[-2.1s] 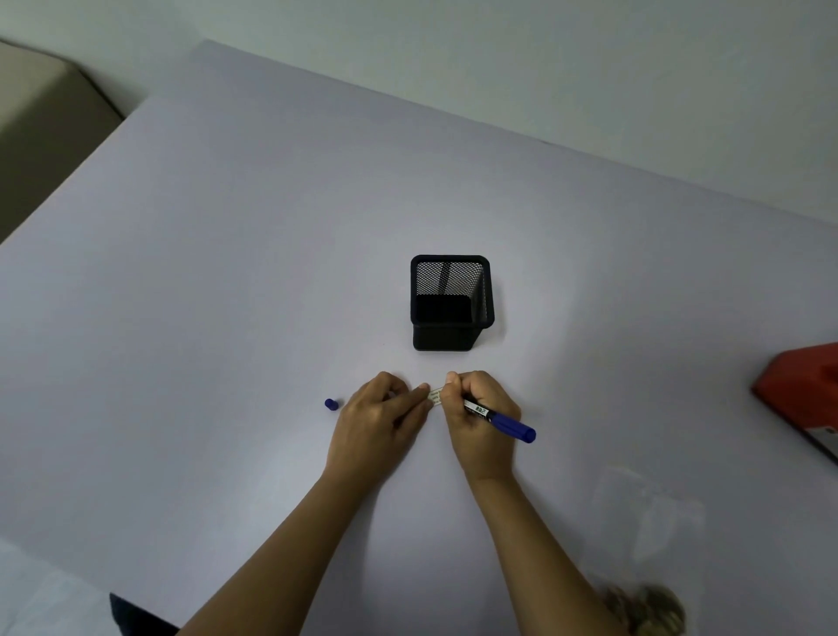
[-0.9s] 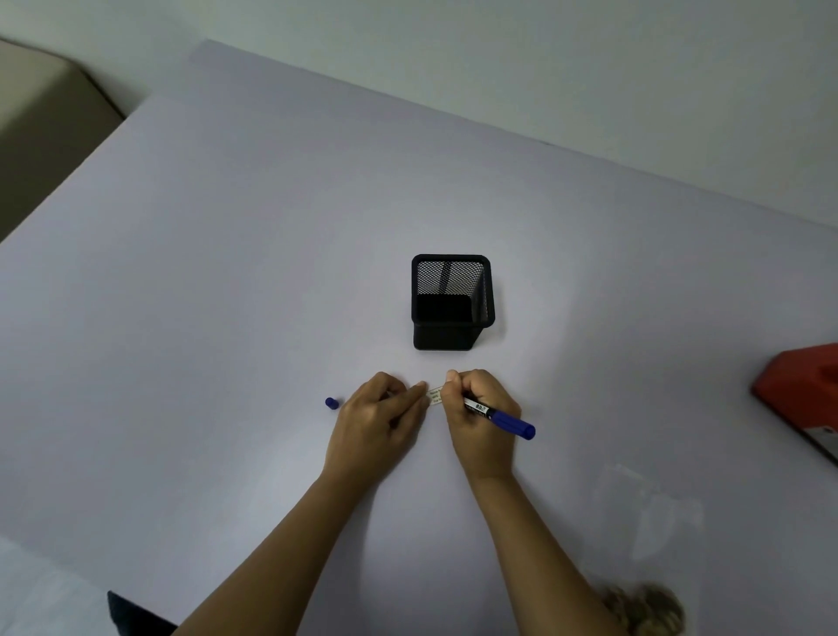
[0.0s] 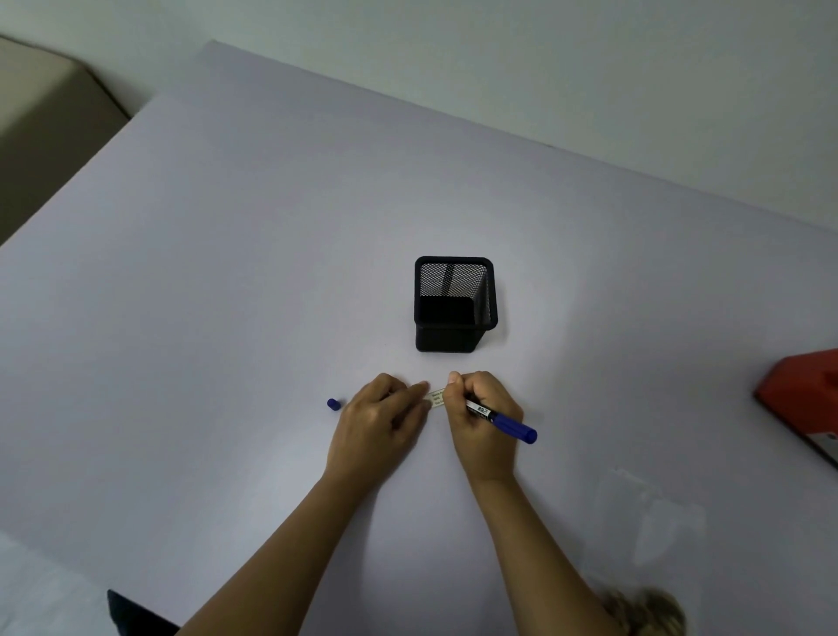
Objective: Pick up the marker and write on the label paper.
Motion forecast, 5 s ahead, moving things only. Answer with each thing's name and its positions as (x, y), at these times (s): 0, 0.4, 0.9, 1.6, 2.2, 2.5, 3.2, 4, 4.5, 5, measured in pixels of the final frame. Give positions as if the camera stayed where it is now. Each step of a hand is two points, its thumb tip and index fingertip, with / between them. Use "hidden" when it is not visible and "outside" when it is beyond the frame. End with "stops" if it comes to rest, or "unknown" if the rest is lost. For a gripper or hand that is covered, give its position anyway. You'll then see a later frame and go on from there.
blue marker: (496, 418) (496, 417) (497, 419) (500, 415) (497, 415) (500, 414) (500, 415) (500, 412) (502, 411) (551, 421)
right hand: (456, 376)/(457, 400) (456, 376)/(457, 400) (456, 377)/(458, 401) (460, 377)/(461, 402) (458, 378)/(459, 403) (462, 376)/(461, 401) (461, 376)/(459, 402) (461, 375)/(459, 400) (461, 374)/(459, 400) (510, 387)/(498, 407)

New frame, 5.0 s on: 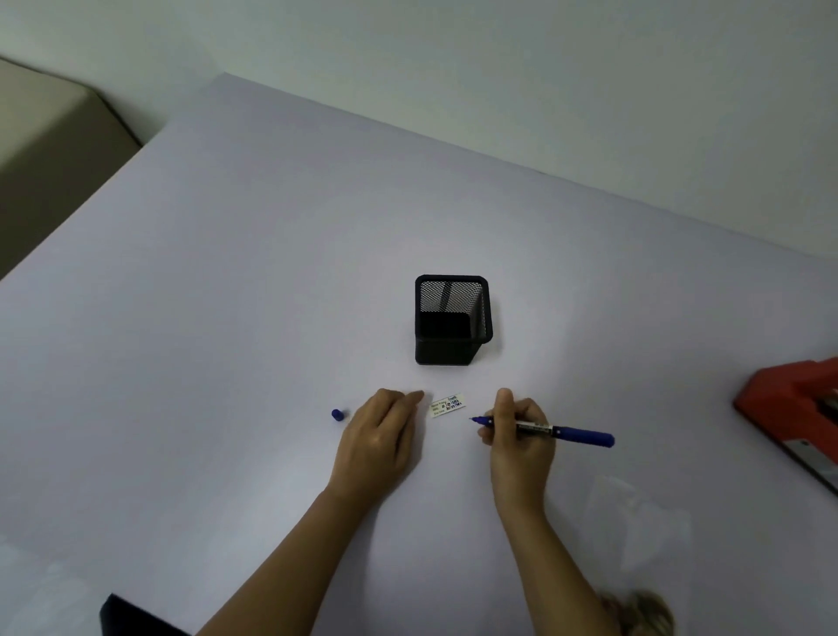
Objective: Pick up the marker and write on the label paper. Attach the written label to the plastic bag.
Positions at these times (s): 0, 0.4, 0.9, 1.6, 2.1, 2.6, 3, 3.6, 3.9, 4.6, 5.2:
blue marker: (543, 430) (606, 486) (596, 447) (586, 396) (564, 395) (538, 337) (469, 306) (464, 313) stops
small blue marker cap: (338, 414) (338, 414) (420, 393) (449, 370) (447, 375) (445, 350) hidden hidden hidden hidden hidden
small white written label: (446, 405) (446, 405) (446, 405) (446, 405) (446, 405) (446, 405) (446, 405) (446, 405) (446, 406) (457, 404) (442, 446)
left hand: (411, 413)/(417, 397) (350, 429)/(352, 398) (397, 397)/(411, 386) (430, 357)/(448, 356) (427, 358)/(444, 373) (428, 337)/(437, 355) (422, 313)/(424, 288) (401, 365)/(397, 357) (435, 419)/(429, 402) (434, 403)/(442, 380) (413, 435)/(424, 420)
right hand: (505, 397)/(493, 417) (573, 450)/(551, 453) (582, 407)/(554, 430) (576, 358)/(559, 379) (530, 364)/(524, 381) (555, 301)/(568, 298) (482, 272)/(485, 263) (520, 348)/(524, 326) (458, 408)/(462, 377) (472, 405)/(472, 394) (464, 446)/(463, 433)

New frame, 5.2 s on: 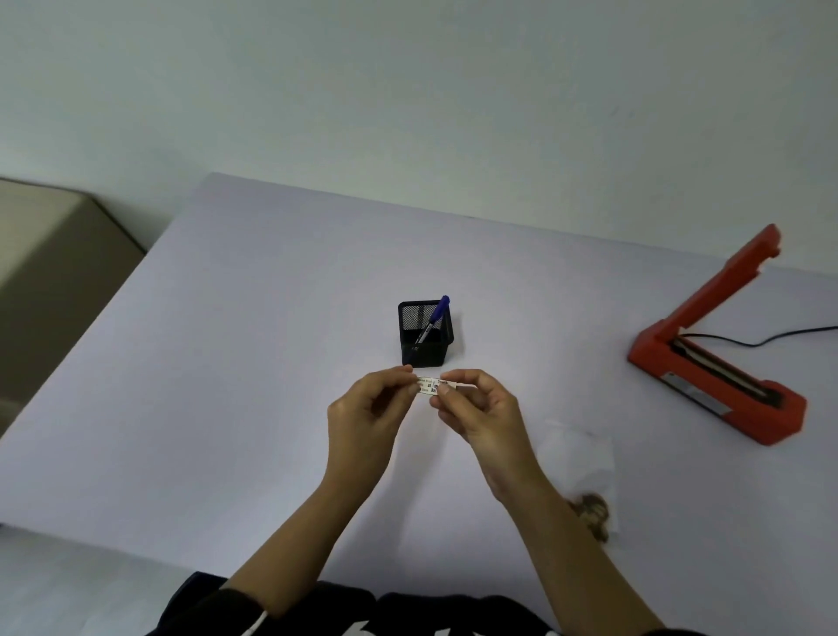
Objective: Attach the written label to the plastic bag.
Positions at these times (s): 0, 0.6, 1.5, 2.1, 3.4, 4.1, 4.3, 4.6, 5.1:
small white written label: (429, 386) (436, 402) (385, 398) (365, 404) (584, 453) (580, 460) stops
blank white label backing strip: hidden hidden (432, 393) (415, 400) stops
left hand: (412, 388)/(417, 377) (416, 386)/(422, 387) (361, 400)/(368, 400) (343, 406)/(350, 406) (567, 446)/(569, 448) (568, 452)/(565, 453) (563, 451)/(558, 450) (576, 478)/(575, 461) (577, 473)/(579, 444)
right hand: (442, 386)/(440, 379) (436, 392)/(431, 372) (446, 395)/(449, 396) (427, 396)/(438, 394) (601, 469)/(606, 446) (595, 462)/(607, 445) stops

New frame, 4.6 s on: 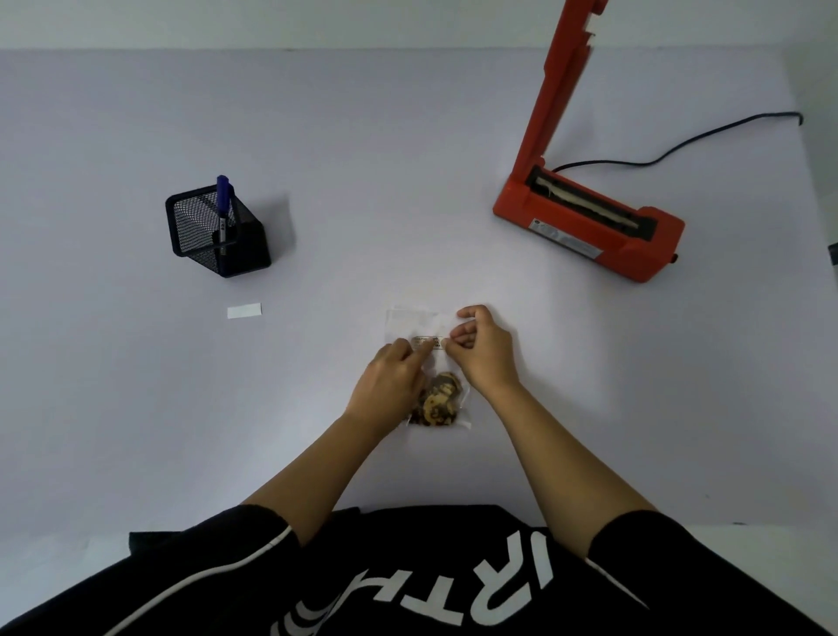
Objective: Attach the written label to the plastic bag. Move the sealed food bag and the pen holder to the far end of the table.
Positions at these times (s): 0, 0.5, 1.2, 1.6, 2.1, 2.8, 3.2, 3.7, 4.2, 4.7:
small white written label: (429, 342) (431, 343) (430, 342) (429, 342) (431, 343) (430, 341) (449, 338) (386, 116) (386, 81) (390, 74)
clear plastic bag of dried mushrooms: (432, 372) (432, 372) (432, 372) (432, 372) (432, 372) (432, 372) (442, 367) (384, 154) (385, 106) (390, 96)
left hand: (419, 363)/(425, 344) (423, 357)/(431, 325) (404, 364)/(411, 326) (415, 347)/(409, 319) (422, 335)/(395, 325) (382, 332)/(376, 330) (403, 369)/(388, 363) (344, 179)/(335, 177) (352, 114)/(343, 118) (352, 97)/(336, 98)
right hand: (446, 339)/(459, 317) (443, 339)/(457, 317) (445, 339)/(458, 317) (437, 335)/(456, 317) (435, 337)/(456, 315) (460, 328)/(473, 310) (452, 392)/(482, 379) (407, 173)/(432, 148) (403, 108)/(422, 94) (406, 101)/(433, 93)

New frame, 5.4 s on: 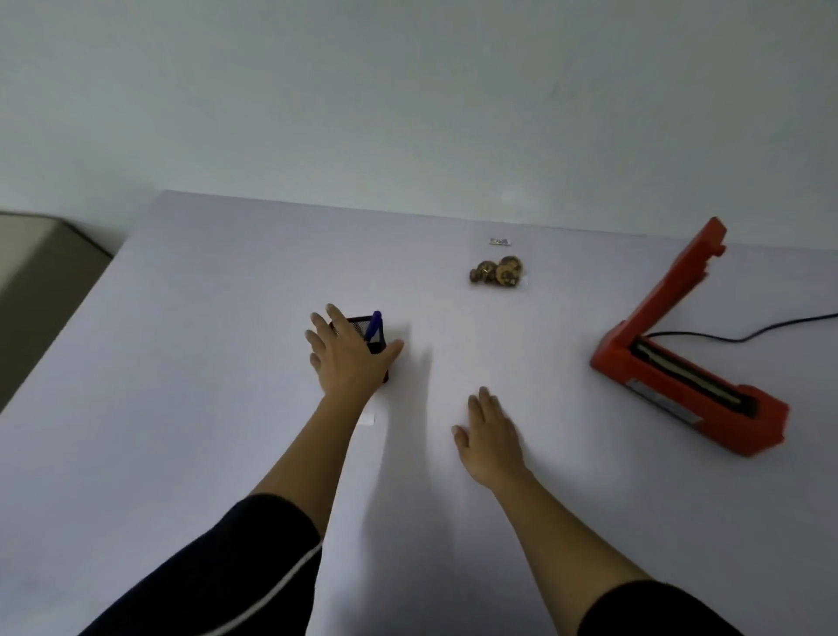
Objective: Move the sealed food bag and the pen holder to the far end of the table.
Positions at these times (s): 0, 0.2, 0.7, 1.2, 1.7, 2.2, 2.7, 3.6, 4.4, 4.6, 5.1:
blue marker: (372, 329) (372, 329) (433, 236) (458, 197) (450, 203) stops
blank white label backing strip: (365, 420) (365, 420) (365, 420) (365, 420) (365, 420) (360, 416) (360, 416) (130, 602) outside outside outside
black mesh pen holder: (368, 344) (361, 346) (427, 249) (447, 212) stops
left hand: (397, 345)/(328, 311) (390, 353)/(332, 315) (448, 258)/(400, 217) (468, 218)/(429, 180) (384, 303)/(374, 288) (359, 427)/(357, 406) (350, 417)/(353, 411) (119, 604)/(130, 609) outside outside outside
right hand: (459, 423)/(474, 391) (469, 424)/(485, 391) (469, 334)/(488, 307) (470, 334)/(487, 319) (434, 375)/(449, 357) (400, 429)/(420, 399) (397, 430)/(417, 397) (219, 554)/(231, 499) outside/(180, 614) (214, 616)/(221, 581) (263, 589)/(267, 581)

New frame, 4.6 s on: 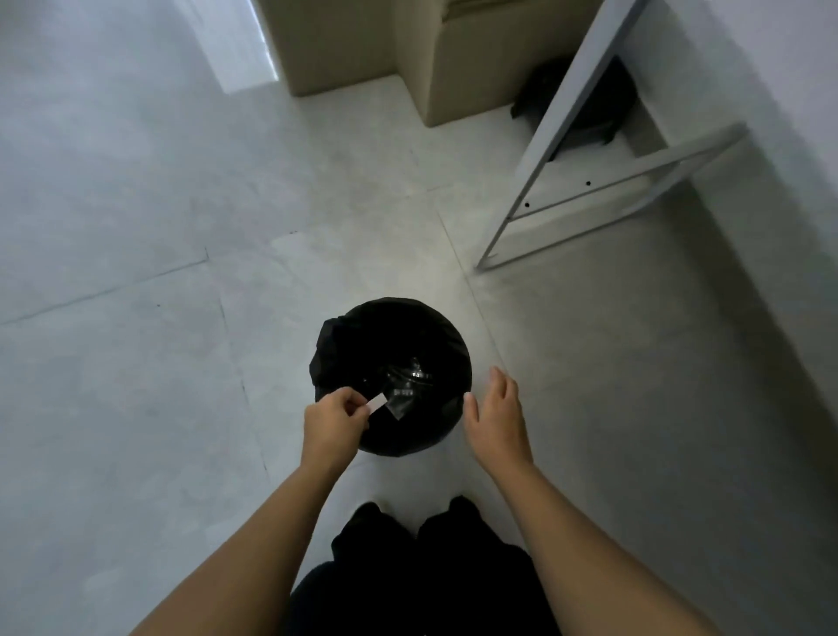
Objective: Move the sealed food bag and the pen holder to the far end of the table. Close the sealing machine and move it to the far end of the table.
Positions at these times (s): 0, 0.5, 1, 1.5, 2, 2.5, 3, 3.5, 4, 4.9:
blank white label backing strip: (376, 403) (387, 384) (408, 372) (408, 372) hidden hidden hidden hidden hidden hidden
left hand: (363, 403)/(368, 404) (382, 387)/(378, 387) (356, 361)/(364, 376) unknown
right hand: (468, 389)/(495, 363) (462, 398)/(469, 394) (427, 365)/(460, 341) unknown

